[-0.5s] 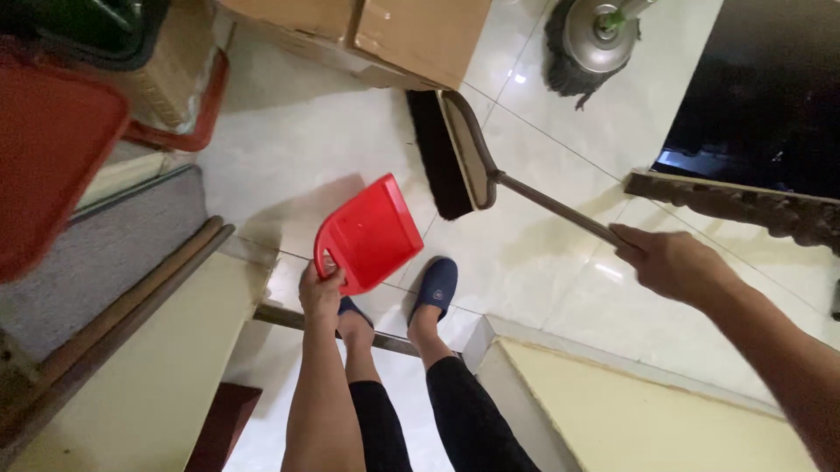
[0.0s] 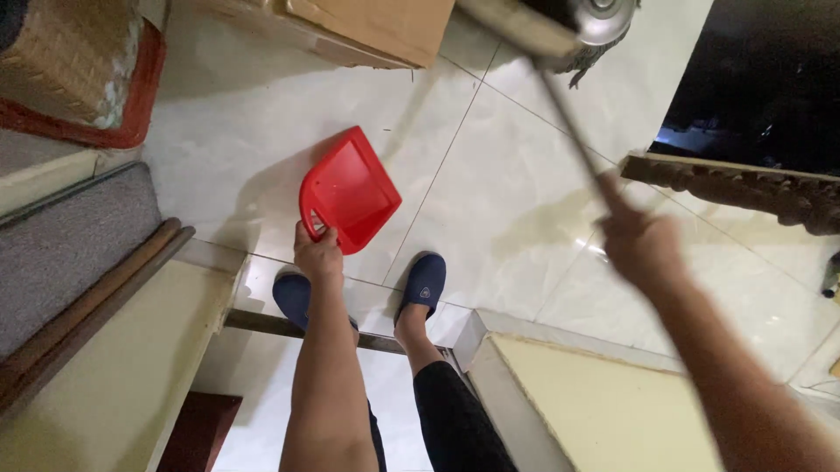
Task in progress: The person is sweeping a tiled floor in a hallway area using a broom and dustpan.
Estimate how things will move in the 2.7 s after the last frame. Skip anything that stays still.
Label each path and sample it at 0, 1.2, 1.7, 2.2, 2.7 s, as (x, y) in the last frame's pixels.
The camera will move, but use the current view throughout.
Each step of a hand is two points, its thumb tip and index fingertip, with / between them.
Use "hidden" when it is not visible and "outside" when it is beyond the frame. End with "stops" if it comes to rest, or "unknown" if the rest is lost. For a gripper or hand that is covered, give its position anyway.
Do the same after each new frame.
red plastic dustpan: (350, 191) (377, 195) (322, 202) (400, 180) (432, 248)
broom with black bristles: (538, 63) (477, 210) (406, 214) (548, 197) (740, 185)
left hand: (332, 229)/(320, 221) (352, 221)/(342, 207) (294, 230)/(281, 216) (371, 222)/(358, 207) (378, 312)/(357, 287)
right hand: (601, 225)/(603, 188) (565, 380)/(570, 343) (481, 365)/(488, 331) (720, 401)/(722, 359) outside

